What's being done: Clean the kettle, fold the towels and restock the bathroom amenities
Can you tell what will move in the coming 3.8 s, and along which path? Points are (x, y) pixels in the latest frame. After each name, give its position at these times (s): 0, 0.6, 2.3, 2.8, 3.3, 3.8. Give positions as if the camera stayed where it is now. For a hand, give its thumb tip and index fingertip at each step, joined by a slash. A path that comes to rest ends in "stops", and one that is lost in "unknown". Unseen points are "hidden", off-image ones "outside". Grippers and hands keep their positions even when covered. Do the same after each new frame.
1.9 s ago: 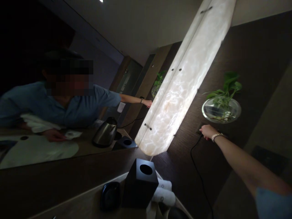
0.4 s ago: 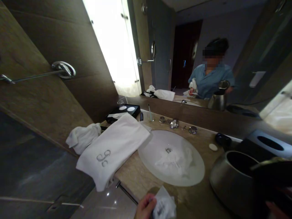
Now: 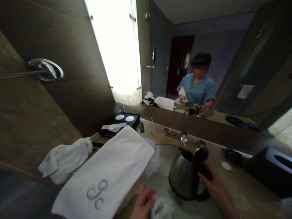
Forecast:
stainless steel electric kettle: (187, 175) (180, 166) (179, 172) stops
small white amenity packet: outside (186, 180) hidden (193, 186) stops
right hand: (201, 172)/(202, 164) (190, 185)/(186, 177) (194, 171)/(193, 168) stops

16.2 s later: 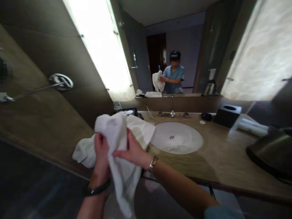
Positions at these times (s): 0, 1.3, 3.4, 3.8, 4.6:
white hand towel: (120, 152) (217, 162) (216, 182) (196, 152) (192, 152)
left hand: (112, 135)/(110, 135) (173, 163)/(175, 157) unknown
right hand: (113, 156)/(125, 128) (263, 168)/(258, 160) (277, 138)/(264, 137) (246, 139)/(243, 140) (256, 140)/(247, 142)

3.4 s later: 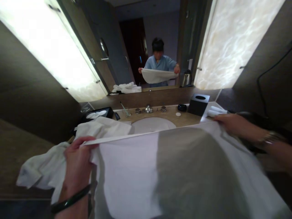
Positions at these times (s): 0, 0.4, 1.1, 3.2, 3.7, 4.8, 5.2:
white hand towel: (178, 173) (161, 148) (159, 149) (169, 158) (170, 158) (147, 185) (137, 197)
right hand: (222, 122)/(214, 123) (204, 125)/(202, 127) (210, 126)/(205, 128) unknown

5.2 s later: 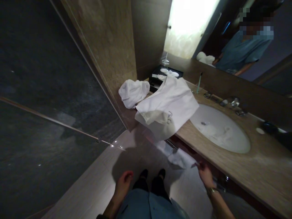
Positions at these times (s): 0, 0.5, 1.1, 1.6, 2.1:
white hand towel: (164, 100) (164, 100) (173, 109) (175, 105) outside
left hand: (133, 174)/(133, 173) (147, 148)/(146, 149) (153, 98)/(154, 95) (171, 92)/(168, 86) (212, 126)/(211, 123)
right hand: (195, 162)/(194, 162) (181, 150)/(176, 145) (192, 96)/(195, 96) (197, 99)/(189, 98) unknown

